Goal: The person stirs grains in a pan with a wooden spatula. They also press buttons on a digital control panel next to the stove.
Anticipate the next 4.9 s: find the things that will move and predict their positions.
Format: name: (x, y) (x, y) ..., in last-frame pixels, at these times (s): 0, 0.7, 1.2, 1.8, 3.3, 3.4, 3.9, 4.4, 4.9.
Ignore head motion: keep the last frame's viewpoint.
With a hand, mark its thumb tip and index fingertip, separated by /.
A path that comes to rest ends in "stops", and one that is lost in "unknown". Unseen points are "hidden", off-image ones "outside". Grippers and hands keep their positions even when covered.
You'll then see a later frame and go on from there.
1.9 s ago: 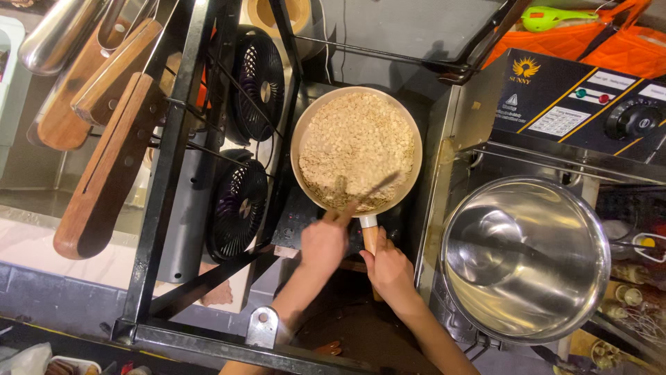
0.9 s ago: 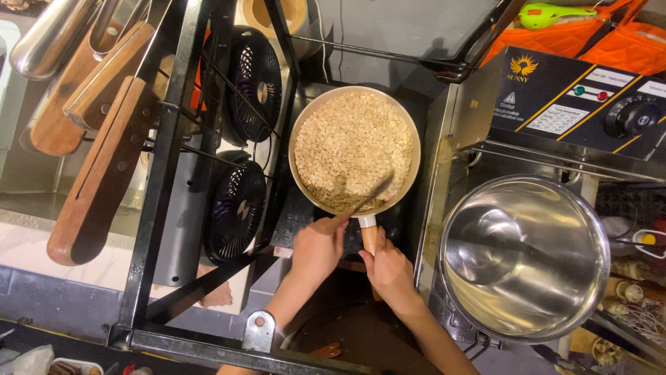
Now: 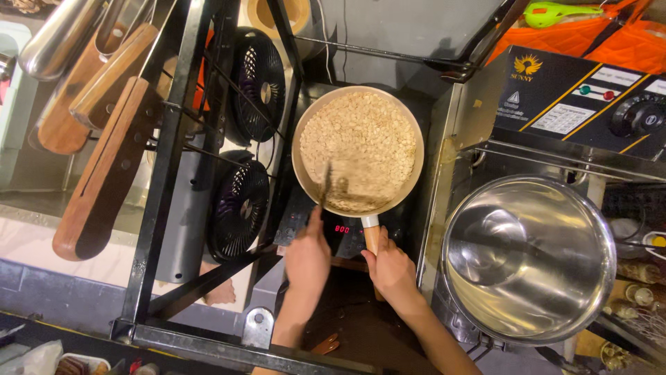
spatula with wooden handle and dark blade: (323, 198) (327, 186) (323, 196) (330, 178) (315, 163) (330, 174) (350, 182) (334, 118) (356, 118)
left hand: (316, 228)/(314, 207) (308, 204)/(323, 188) (301, 205)/(314, 194) (322, 190)/(334, 164) (304, 183)/(308, 163) (316, 198)/(323, 175) (333, 206)/(345, 187) (322, 136)/(322, 140) (342, 132)/(343, 133)

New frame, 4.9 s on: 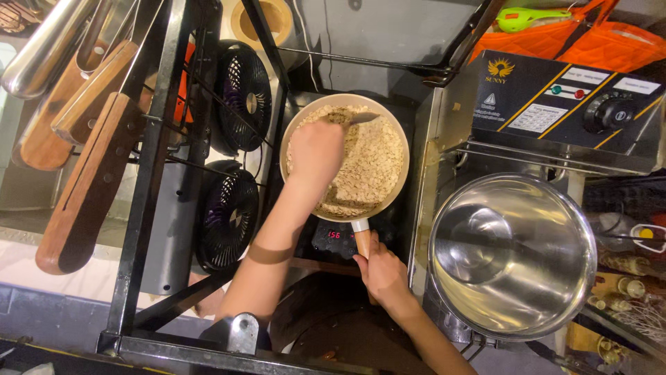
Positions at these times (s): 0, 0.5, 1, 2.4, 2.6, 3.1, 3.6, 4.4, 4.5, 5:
spatula with wooden handle and dark blade: (341, 124) (340, 169) (322, 165) (336, 131) (340, 159) (360, 202) (324, 154) (346, 169) (347, 182) (306, 179)
left hand: (328, 138)/(329, 139) (326, 187)/(331, 183) (306, 187)/(314, 176) (321, 151)/(326, 145) (327, 175)/(326, 177) (347, 225)/(356, 200) (316, 188)/(315, 170) (332, 183)/(335, 181) (329, 198)/(337, 191) (294, 208)/(302, 185)
right hand: (357, 256)/(375, 231) (357, 255)/(375, 232) (357, 255)/(376, 231) (359, 255)/(376, 231) (358, 256)/(377, 232) (359, 257)/(378, 232) (358, 257)/(376, 232) (358, 255)/(376, 231) (358, 256)/(377, 233) (362, 241)/(369, 227)

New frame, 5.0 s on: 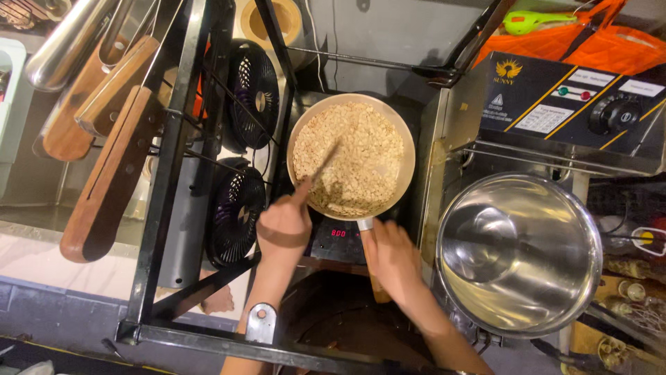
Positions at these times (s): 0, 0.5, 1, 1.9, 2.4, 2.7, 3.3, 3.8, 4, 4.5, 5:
spatula with wooden handle and dark blade: (312, 177) (321, 205) (298, 150) (306, 139) (340, 212) (321, 178) (342, 178) (301, 149) (328, 152) (349, 186) (308, 150)
left hand: (301, 205)/(309, 183) (304, 230)/(315, 208) (294, 167)/(295, 165) (301, 154)/(297, 163) (322, 226)/(339, 210) (310, 199)/(320, 178) (326, 199)/(334, 181) (291, 176)/(298, 154) (312, 173)/(319, 155) (334, 209)/(345, 188) (295, 168)/(300, 149)
right hand: (367, 238)/(373, 226) (355, 145)/(368, 119) (361, 141)/(379, 116) (377, 140)/(393, 117) (380, 138)/(394, 116) (385, 140)/(397, 115) (378, 184)/(383, 163) (368, 248)/(381, 234) (360, 256)/(376, 243) stops

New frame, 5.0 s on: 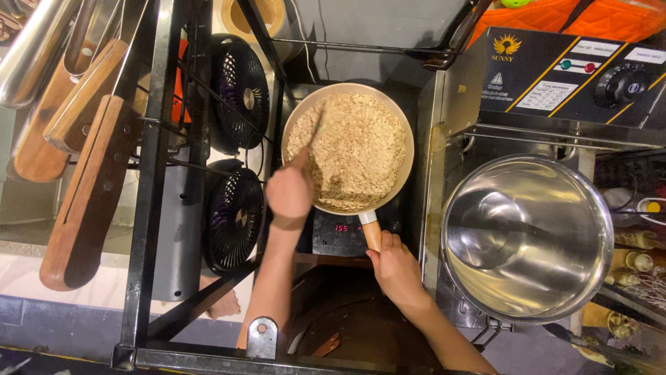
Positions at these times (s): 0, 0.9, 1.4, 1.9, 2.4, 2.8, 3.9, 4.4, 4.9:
spatula with wooden handle and dark blade: (308, 146) (327, 137) (351, 183) (311, 164) (344, 174) (337, 164) (348, 178) (330, 149) (326, 200)
left hand: (295, 165)/(299, 145) (313, 163)/(322, 143) (331, 200)/(342, 186) (300, 185)/(307, 166) (326, 202)/(335, 180) (325, 182)/(333, 166) (334, 202)/(345, 177) (315, 165)/(321, 155) (309, 214)/(321, 199)

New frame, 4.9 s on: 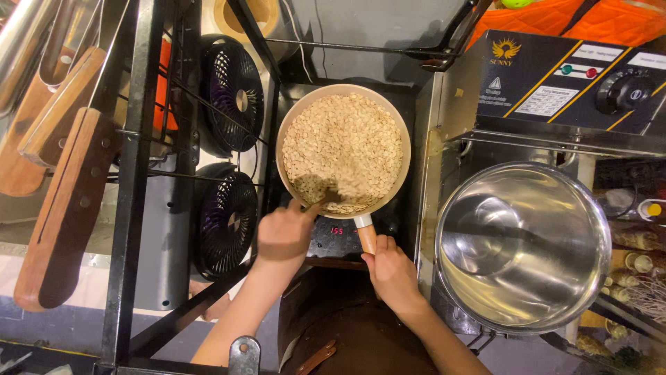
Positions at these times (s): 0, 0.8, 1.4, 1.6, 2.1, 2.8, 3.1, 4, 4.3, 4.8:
spatula with wooden handle and dark blade: (319, 204) (313, 155) (305, 167) (312, 160) (339, 202) (319, 200) (368, 187) (328, 206) (355, 194) (287, 156)
left hand: (302, 219)/(315, 204) (302, 172)/(307, 161) (292, 191)/(304, 164) (297, 181)/(309, 160) (322, 220)/(336, 201) (313, 217)/(319, 200) (361, 215)/(366, 187) (307, 246)/(320, 214) (340, 221)/(350, 195) (280, 176)/(284, 161)

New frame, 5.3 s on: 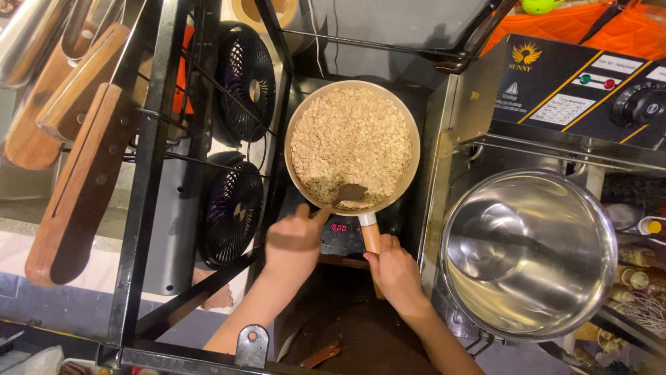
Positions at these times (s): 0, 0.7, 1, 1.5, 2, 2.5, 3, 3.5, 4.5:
spatula with wooden handle and dark blade: (334, 203) (340, 119) (339, 174) (326, 164) (332, 153) (339, 158) (323, 164) (335, 186) (301, 173)
left hand: (312, 225)/(326, 203) (321, 144)/(327, 134) (322, 192)/(330, 181) (312, 181)/(322, 165) (318, 171)/(322, 168) (325, 169)/(336, 161) (307, 184)/(319, 165) (316, 212)/(327, 191) (295, 187)/(296, 174)

